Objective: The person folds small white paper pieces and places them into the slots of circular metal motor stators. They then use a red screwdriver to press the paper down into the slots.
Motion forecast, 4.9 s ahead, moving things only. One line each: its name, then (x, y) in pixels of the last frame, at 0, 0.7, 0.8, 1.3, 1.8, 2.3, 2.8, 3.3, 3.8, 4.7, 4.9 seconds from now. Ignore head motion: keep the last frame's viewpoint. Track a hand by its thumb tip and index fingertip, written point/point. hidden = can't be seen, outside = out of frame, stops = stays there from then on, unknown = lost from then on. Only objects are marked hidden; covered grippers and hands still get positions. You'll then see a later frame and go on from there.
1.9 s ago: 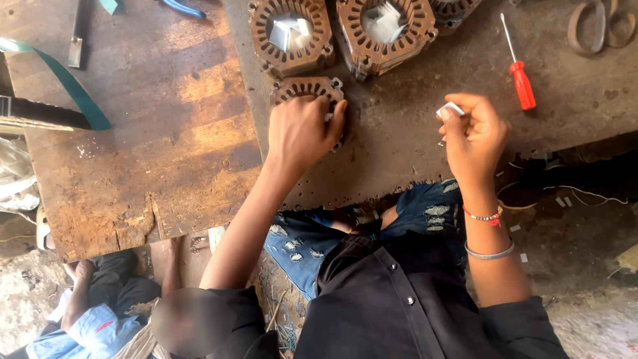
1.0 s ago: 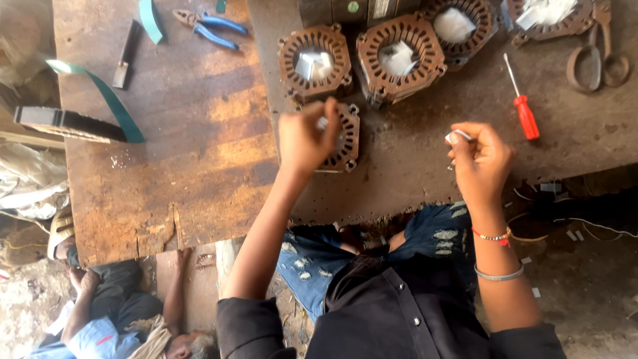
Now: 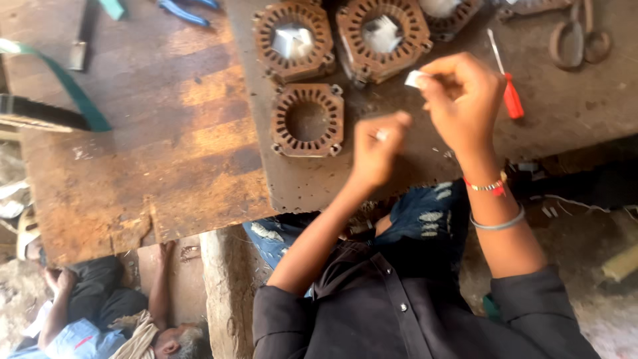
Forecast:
red-handled screwdriver: (506, 78) (506, 78) (506, 78) (506, 78) (506, 78) (506, 78) (506, 78) (526, 74) (518, 81) (511, 85) (509, 89)
small white paper piece: (417, 79) (320, 117) stops
bunch of white paper pieces: (382, 135) (415, 130) (419, 129) (445, 125) (424, 104) (443, 81) (461, 70) (476, 63) (463, 59) (441, 70) (441, 70)
left hand: (402, 117)/(394, 146) (464, 137)/(448, 131) (471, 124)/(457, 114) (460, 156)/(451, 92) (423, 186)/(414, 151) (424, 178)/(418, 148) (436, 171)/(436, 136) (485, 81)/(473, 54) (451, 84)/(473, 62) (433, 114)/(430, 88) (426, 111)/(431, 94)
right hand: (418, 71)/(419, 70) (478, 103)/(482, 101) (486, 104)/(487, 108) (471, 116)/(474, 105) (432, 125)/(409, 112) (440, 101)/(459, 54) (485, 102)/(512, 81) (507, 90)/(530, 78) (501, 97)/(521, 85) (497, 101)/(515, 92) (495, 103)/(514, 94)

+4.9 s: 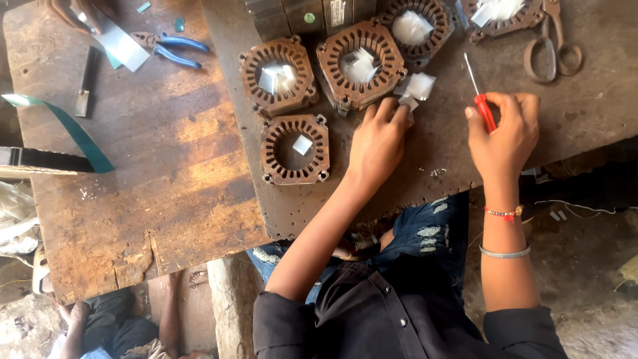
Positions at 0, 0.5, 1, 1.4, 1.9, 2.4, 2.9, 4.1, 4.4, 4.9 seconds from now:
red-handled screwdriver: (480, 99) (476, 106) (498, 136) (424, 195) (404, 191) (400, 193) (407, 203) (420, 231) (425, 216) (396, 195)
small stack of white papers: (408, 104) (400, 120) (388, 123) stops
small white paper piece: hidden hidden (381, 172) (369, 186) (368, 183) (370, 184) hidden (349, 211) (373, 198) (363, 195)
left hand: (403, 126)/(406, 110) (391, 161)/(404, 125) (385, 205)/(384, 172) (374, 218)/(378, 188) (369, 211)/(372, 182) (363, 222)/(371, 188) (367, 219)/(373, 207) (345, 229)/(367, 202) (364, 198)/(357, 191) (361, 213)/(368, 191)
right hand: (470, 113)/(486, 103) (471, 114)/(483, 111) (494, 136)/(501, 135) (417, 199)/(402, 183) (417, 198)/(388, 183) (404, 199)/(384, 176) (409, 209)/(389, 189) (421, 230)/(405, 215) (426, 215)/(414, 199) (409, 202)/(378, 187)

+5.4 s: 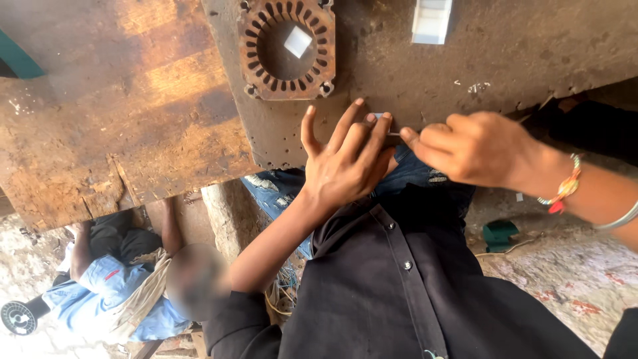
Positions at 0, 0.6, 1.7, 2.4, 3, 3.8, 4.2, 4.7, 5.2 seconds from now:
red-handled screwdriver: (427, 141) (478, 111) (434, 119) (440, 194) (422, 127) (425, 139) (471, 119) (470, 130) (426, 128)
small white paper piece: (377, 120) hidden (285, 46) stops
small white paper piece: hidden hidden (383, 109) (375, 126) (370, 127) (370, 130) (331, 95) (275, 46) (275, 46)
small white paper piece: hidden hidden hidden hidden hidden hidden hidden (407, 73) (377, 111)
left hand: (391, 150)/(384, 114) (324, 79)/(339, 52) (391, 148)/(389, 117) (365, 148)/(366, 132) (376, 157)/(385, 126) (367, 159)/(374, 135) (284, 73)/(280, 48) (401, 116)/(407, 80) (386, 153)/(386, 115)
right hand: (436, 138)/(408, 130) (482, 93)/(481, 72) (444, 131)/(411, 108) (443, 195)/(416, 179) (416, 127)/(395, 108) (447, 138)/(403, 139) (474, 105)/(473, 88) (467, 108)/(461, 89) (440, 134)/(400, 115)

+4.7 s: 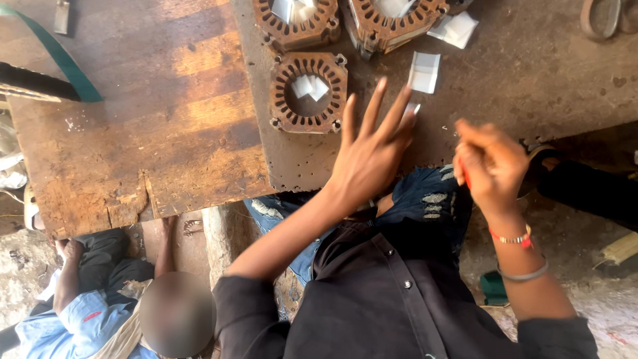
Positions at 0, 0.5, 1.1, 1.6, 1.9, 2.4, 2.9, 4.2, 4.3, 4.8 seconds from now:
red-handled screwdriver: (464, 160) (427, 157) (419, 178) (426, 165) (418, 163) (415, 165) (444, 158) (426, 160) (425, 167) (433, 178)
small white paper piece: (412, 111) (385, 141) (377, 144) (377, 151) (376, 147) (372, 146) (308, 98) stops
left hand: (406, 146)/(412, 117) (391, 176)/(393, 143) (385, 171)/(387, 143) (368, 177)/(383, 150) (370, 176)/(382, 154) (387, 179)/(377, 143) (317, 105)/(304, 86) (389, 173)/(388, 138) (388, 173)/(387, 138) (371, 162)/(379, 144)
right hand: (461, 141)/(456, 125) (438, 163)/(405, 144) (429, 178)/(402, 167) (426, 167)/(410, 150) (433, 171)/(400, 152) (424, 170)/(398, 157) (446, 140)/(441, 136) (423, 165)/(412, 150) (427, 171)/(410, 158) (438, 180)/(415, 164)

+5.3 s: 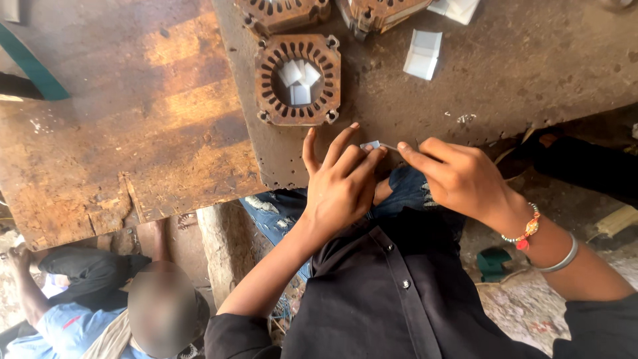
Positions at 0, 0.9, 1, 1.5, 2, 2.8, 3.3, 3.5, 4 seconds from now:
red-handled screwdriver: (420, 157) (456, 142) (457, 142) (468, 136) (431, 148) (422, 173) (428, 164) (416, 151) (414, 158)
small white paper piece: (372, 147) (315, 114) (308, 110) (275, 91) stops
small white paper piece: hidden hidden hidden hidden (380, 140) (370, 142) (373, 154) stops
left hand: (371, 173)/(382, 149) (340, 151)/(331, 141) (306, 119)/(320, 112) (407, 122)/(417, 86) (378, 175)/(395, 143) (391, 151)/(384, 133) (365, 156)/(371, 144) (371, 173)/(384, 148) (372, 168)/(371, 143)
right hand: (429, 163)/(400, 145) (452, 127)/(442, 121) (455, 125)/(446, 116) (474, 123)/(466, 115) (434, 153)/(409, 133) (431, 171)/(404, 161) (429, 165)/(412, 150) (416, 152)/(397, 137) (420, 161)/(396, 146)

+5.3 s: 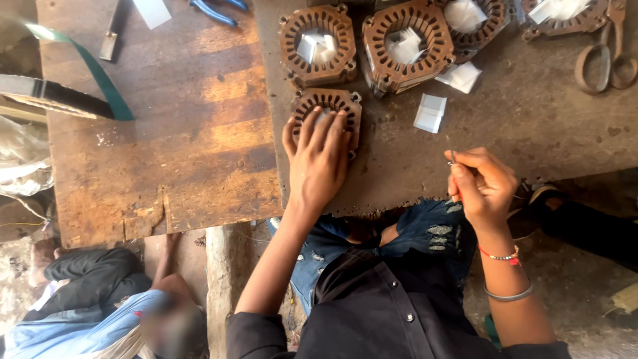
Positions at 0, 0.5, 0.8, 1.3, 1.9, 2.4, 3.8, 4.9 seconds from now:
red-handled screwdriver: (456, 175) (462, 168) (468, 174) (431, 181) (427, 191) (426, 197) (414, 189) (462, 183)
small white paper piece: hidden hidden (431, 132) (390, 174) (386, 175) (385, 178) (378, 177) (334, 131)
left hand: (341, 138)/(338, 112) (383, 154)/(399, 127) (422, 166)/(423, 133) (399, 210)/(403, 176) (394, 202)/(396, 175) (392, 203)/(391, 175) (386, 194)/(383, 169) (426, 155)/(433, 122)
right hand: (456, 164)/(451, 158) (465, 154)/(458, 149) (471, 160)/(463, 156) (440, 188)/(412, 167) (438, 196)/(407, 178) (433, 198)/(410, 189) (422, 194)/(397, 178) (464, 168)/(456, 159)

